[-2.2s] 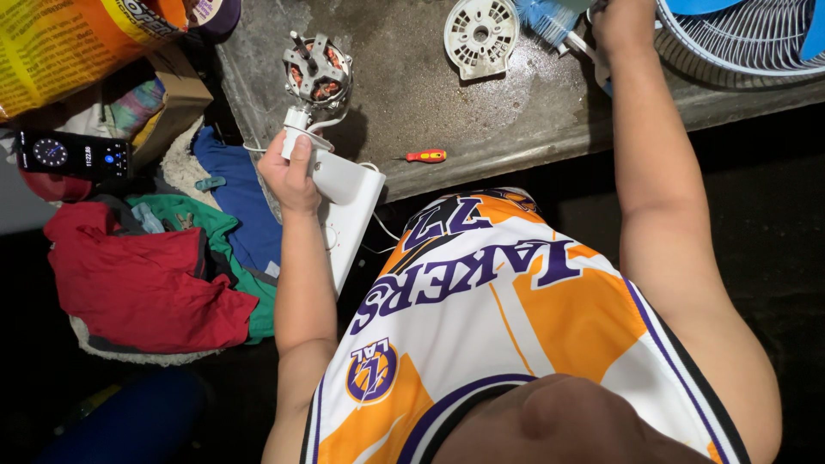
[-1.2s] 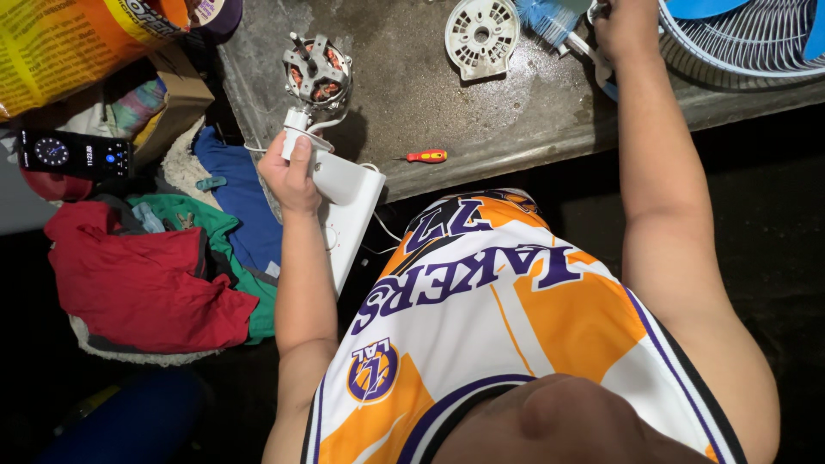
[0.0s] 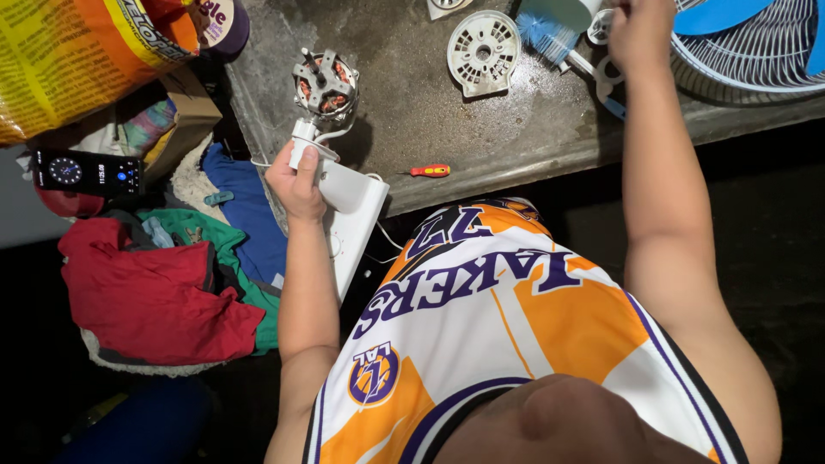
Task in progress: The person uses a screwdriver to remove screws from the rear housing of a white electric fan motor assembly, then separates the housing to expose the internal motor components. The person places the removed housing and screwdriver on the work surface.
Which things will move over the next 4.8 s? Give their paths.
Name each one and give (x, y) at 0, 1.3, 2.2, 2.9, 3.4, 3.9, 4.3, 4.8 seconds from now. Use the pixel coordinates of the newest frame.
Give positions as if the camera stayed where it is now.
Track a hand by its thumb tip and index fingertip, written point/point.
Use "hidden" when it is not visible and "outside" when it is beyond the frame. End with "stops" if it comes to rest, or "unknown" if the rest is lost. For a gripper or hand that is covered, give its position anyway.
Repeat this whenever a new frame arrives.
white fan stand with exposed motor: (324, 164) (327, 160) (328, 164) (331, 160) (324, 161) (317, 191) (289, 219) (262, 236)
small round white cap: (602, 26) (602, 26) (602, 26) (602, 26) (616, 30) (577, 42) (403, 85) (312, 161)
blue and white brush: (576, 59) (531, 55) (539, 41) stops
white slotted motor housing: (483, 54) (469, 63) (470, 50) stops
left hand: (309, 147)/(317, 138) (314, 144)/(322, 135) (315, 148)/(322, 140) (318, 144)/(328, 139) (310, 147)/(319, 139) (307, 182)/(307, 168) (277, 221)/(275, 202) (251, 243)/(251, 226)
right hand: (621, 10)/(621, 3) (556, 62)/(558, 33) (592, 33)/(596, 29) (617, 56)/(622, 50) (592, 44)/(623, 38) (568, 61)/(595, 45) (415, 106)/(428, 84) (333, 176)/(328, 157)

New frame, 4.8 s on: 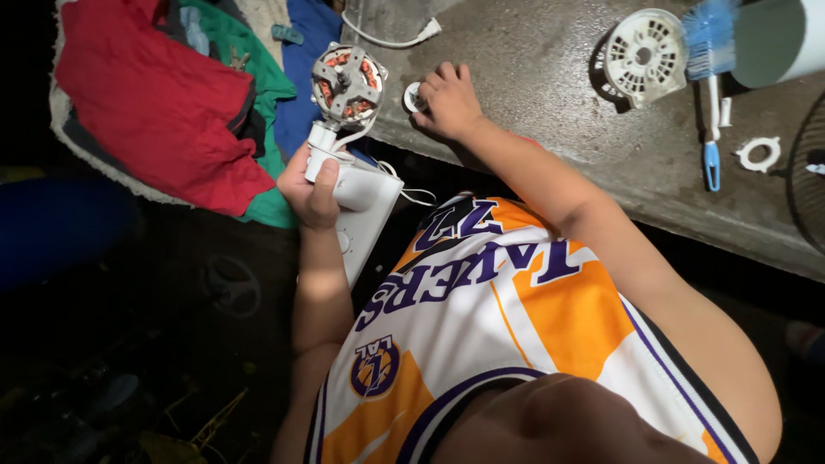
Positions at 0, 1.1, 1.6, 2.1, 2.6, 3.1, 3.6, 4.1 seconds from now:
white fan stand with exposed motor: (340, 159) (379, 139) (401, 134) (409, 140) (409, 143) (398, 140) (413, 140) (431, 138)
red and yellow screwdriver: (526, 140) (526, 140) (526, 140) (526, 140) (521, 171) (502, 149) (476, 119) hidden
small round white cap: (418, 98) (431, 128) (431, 128) (431, 128) (431, 128) (431, 128) (431, 128) hidden
left hand: (328, 162)/(332, 138) (369, 137)/(375, 111) (396, 129)/(403, 102) (403, 137)/(412, 105) (400, 143)/(411, 109) (388, 141)/(395, 105) (404, 141)/(412, 107) (423, 134)/(431, 101)
right hand: (417, 117)/(425, 95) (491, 154)/(503, 134) (560, 160)/(589, 149) (579, 158)/(625, 145) (520, 183)/(530, 168) (449, 106)/(457, 89) (505, 123)/(519, 105) (631, 158)/(676, 142)

